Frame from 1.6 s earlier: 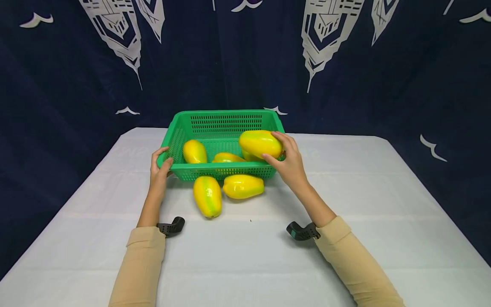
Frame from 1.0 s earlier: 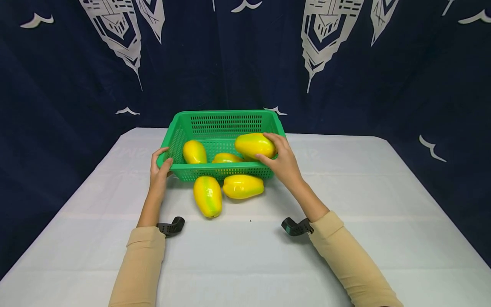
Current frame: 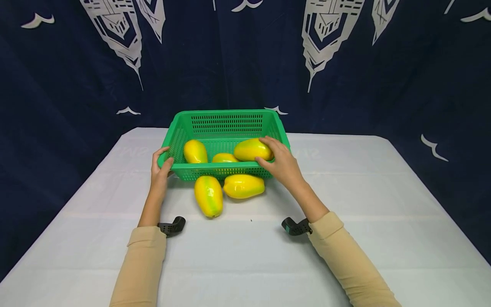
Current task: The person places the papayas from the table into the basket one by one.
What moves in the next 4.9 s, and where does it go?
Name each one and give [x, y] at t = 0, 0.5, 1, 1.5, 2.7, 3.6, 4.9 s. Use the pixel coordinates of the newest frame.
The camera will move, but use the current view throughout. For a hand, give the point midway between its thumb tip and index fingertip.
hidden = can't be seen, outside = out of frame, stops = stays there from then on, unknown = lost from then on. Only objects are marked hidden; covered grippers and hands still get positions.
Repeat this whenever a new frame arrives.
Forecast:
right hand: [263, 148] [266, 146] [268, 149] [268, 156] [261, 168] [256, 180] [254, 187]

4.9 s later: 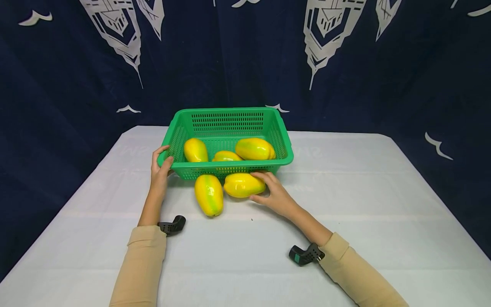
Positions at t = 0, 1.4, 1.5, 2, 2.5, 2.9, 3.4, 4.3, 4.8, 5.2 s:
yellow papaya: [244, 185] [243, 189] [243, 188] [243, 184] [242, 185] [240, 184] [242, 179] [261, 160] [270, 157] [273, 160]
right hand: [255, 186] [256, 185] [256, 184] [258, 180] [256, 181] [254, 179] [258, 175] [278, 157] [285, 153] [289, 155]

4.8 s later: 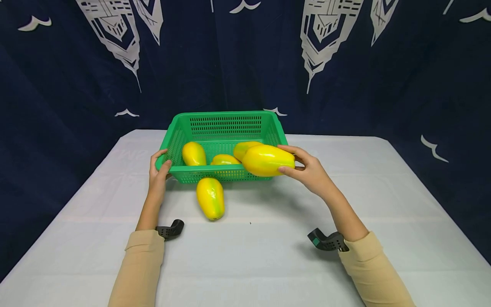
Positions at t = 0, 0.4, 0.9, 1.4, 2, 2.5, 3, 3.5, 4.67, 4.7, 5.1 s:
yellow papaya: [268, 160] [271, 163] [276, 160] [276, 155] [273, 151] [266, 149] [262, 150] [262, 152] [265, 159] stops
right hand: [284, 156] [287, 159] [290, 156] [290, 152] [287, 150] [280, 150] stops

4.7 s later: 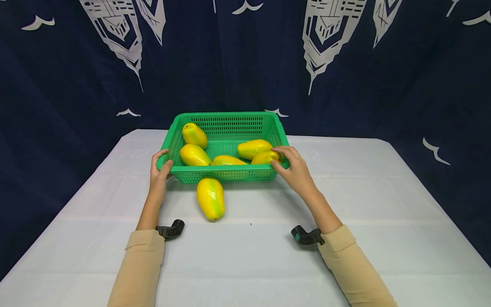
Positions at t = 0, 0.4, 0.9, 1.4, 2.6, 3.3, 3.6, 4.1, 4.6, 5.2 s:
right hand: [277, 155] [279, 153] [276, 152] [269, 155] [243, 172] [228, 187] [223, 193] [221, 196] [214, 195] [214, 196]

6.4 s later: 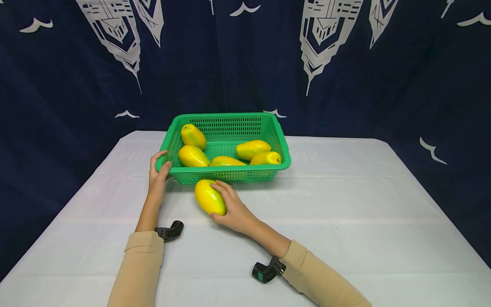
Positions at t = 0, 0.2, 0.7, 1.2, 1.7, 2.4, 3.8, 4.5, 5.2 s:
yellow papaya with a green stripe: [210, 198] [210, 197] [209, 198] [210, 198] [208, 198] [207, 199] [203, 194] [206, 187] [211, 180]
right hand: [216, 199] [218, 199] [213, 201] [215, 200] [215, 199] [214, 198] [213, 195] [216, 189] [222, 181]

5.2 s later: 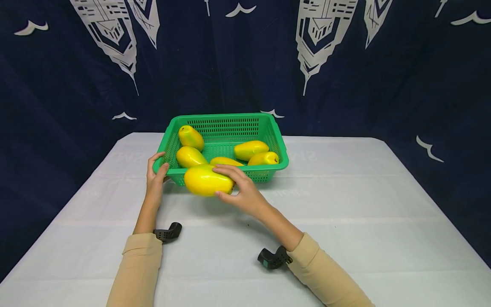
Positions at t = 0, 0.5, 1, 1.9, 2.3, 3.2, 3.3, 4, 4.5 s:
yellow papaya with a green stripe: [209, 181] [213, 175] [216, 173] [223, 167] [228, 161] [245, 151] stops
right hand: [219, 182] [224, 177] [226, 174] [234, 167] [239, 162] [255, 151] stops

